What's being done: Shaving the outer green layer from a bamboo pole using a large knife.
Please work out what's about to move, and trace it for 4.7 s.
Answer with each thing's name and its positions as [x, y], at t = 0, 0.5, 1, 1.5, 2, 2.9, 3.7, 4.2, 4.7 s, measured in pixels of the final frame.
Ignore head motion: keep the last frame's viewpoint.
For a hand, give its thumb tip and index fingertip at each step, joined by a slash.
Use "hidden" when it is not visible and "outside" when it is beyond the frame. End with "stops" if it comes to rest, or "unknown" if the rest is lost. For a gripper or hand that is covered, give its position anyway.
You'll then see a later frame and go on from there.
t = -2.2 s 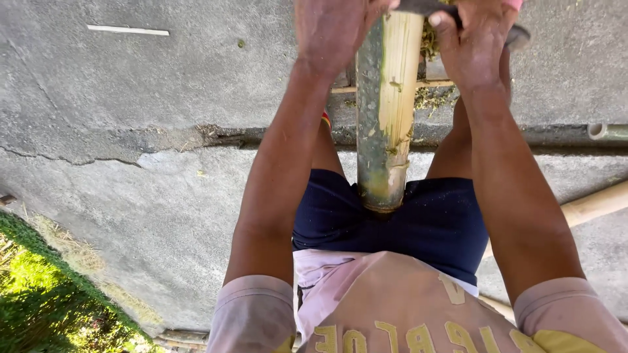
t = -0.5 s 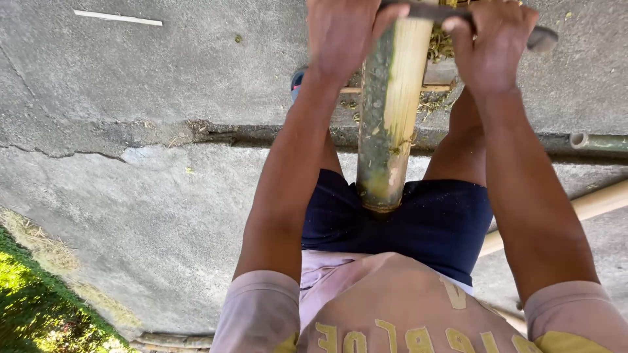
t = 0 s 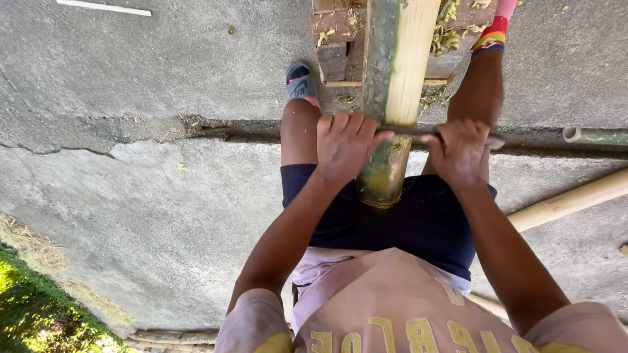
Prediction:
large knife with black handle: [412, 132] [464, 0] [412, 126] [441, 5] [427, 59] [438, 24] [459, 9] [427, 117] [439, 17]
right hand: [423, 129]/[440, 138] [461, 7]/[469, 7] [424, 130]/[442, 132] [465, 17]/[479, 10] [447, 65]/[459, 75] [466, 32]/[482, 38] [500, 28]/[502, 33] [447, 121]/[465, 133] [479, 32]/[485, 37]

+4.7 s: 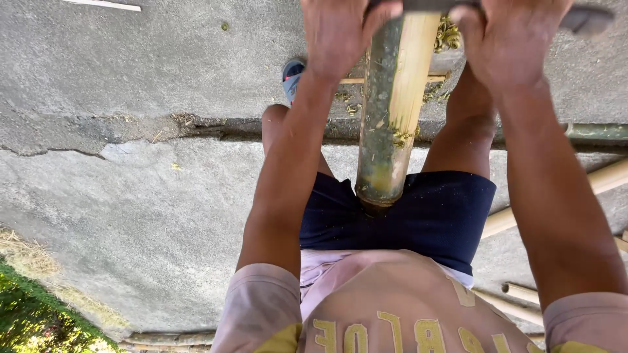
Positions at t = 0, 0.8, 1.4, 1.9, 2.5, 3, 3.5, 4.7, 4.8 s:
large knife with black handle: [440, 5] [584, 11] [421, 158] [493, 4] [434, 36] [422, 80] [419, 90] [455, 14] [450, 36]
left hand: [397, 7]/[371, 3] [395, 2]/[371, 7] [398, 157]/[372, 152] unknown
right hand: [479, 19]/[485, 27] [492, 12]/[494, 11] [433, 156]/[450, 160] outside/[484, 6] [450, 52]/[458, 57] [437, 93]/[450, 102] [433, 99]/[451, 109] [479, 24]/[523, 33] [476, 51]/[512, 60]

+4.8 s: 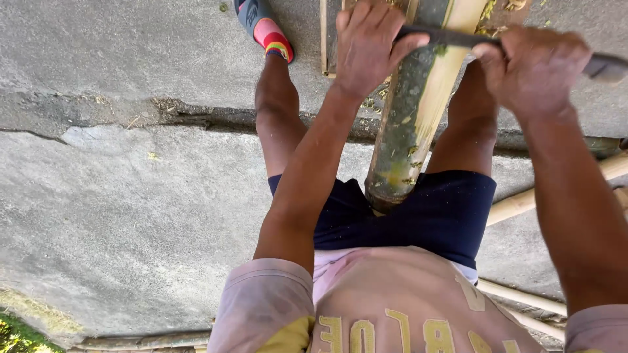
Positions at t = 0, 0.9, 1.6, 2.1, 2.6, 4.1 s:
large knife with black handle: [463, 40] [499, 9] [450, 88] [461, 59] [472, 31] [420, 34]
right hand: [484, 58]/[514, 70] [516, 21]/[532, 42] [471, 97]/[497, 114] outside/[551, 20] [525, 60]/[546, 41] [495, 63]/[520, 62]

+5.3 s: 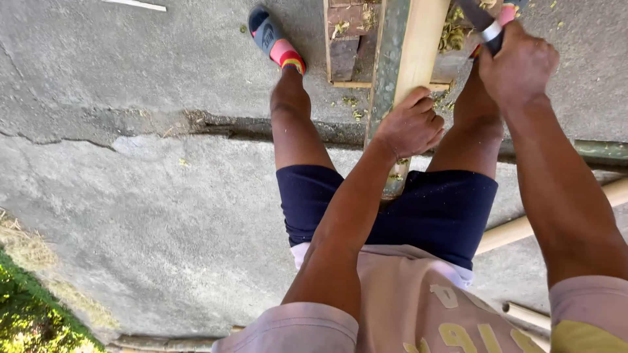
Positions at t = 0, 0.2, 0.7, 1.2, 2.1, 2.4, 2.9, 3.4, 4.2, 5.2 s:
large knife with black handle: [471, 11] [434, 27] [422, 33] [458, 12] outside [473, 3] outside [428, 11] hidden [444, 3]
right hand: [484, 62]/[503, 57] [477, 71]/[490, 67] [461, 72]/[475, 67] [464, 55]/[486, 52] [487, 12]/[500, 4] [465, 21]/[481, 18] [462, 23]/[475, 27] [453, 25]/[456, 33] [486, 5]/[498, 5] [451, 39]/[471, 38]

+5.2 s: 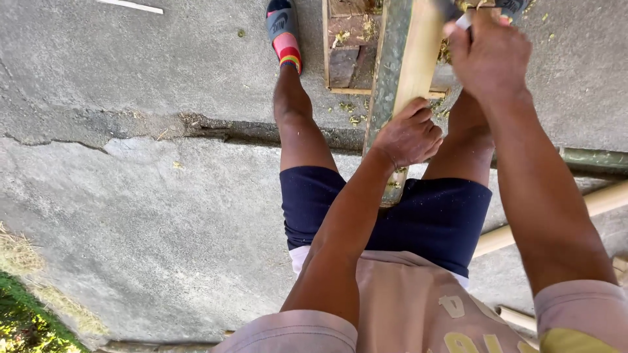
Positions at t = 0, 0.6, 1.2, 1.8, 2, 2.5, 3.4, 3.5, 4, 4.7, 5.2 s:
large knife with black handle: [446, 9] hidden hidden [507, 8] [448, 9] [439, 13] [445, 16] [463, 13] [443, 16] [417, 14] [493, 3]
right hand: [453, 45]/[473, 45] [477, 14]/[493, 15] unknown

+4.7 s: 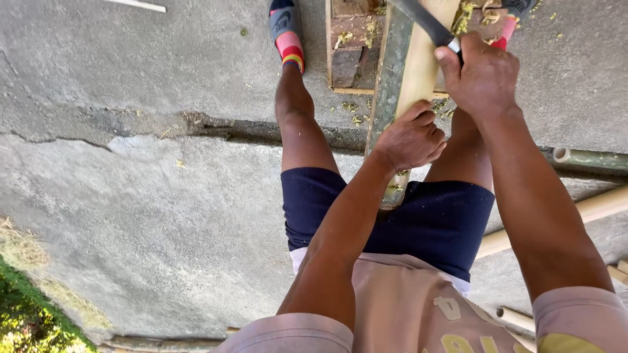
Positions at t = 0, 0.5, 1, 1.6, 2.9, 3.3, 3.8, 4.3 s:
large knife with black handle: [420, 16] [497, 4] [450, 13] [427, 16] hidden [454, 5] hidden hidden
right hand: [445, 50]/[466, 52] [473, 22]/[482, 23] [457, 39]/[471, 34] [445, 46]/[465, 50] outside/[512, 5] [486, 13]/[505, 22] unknown

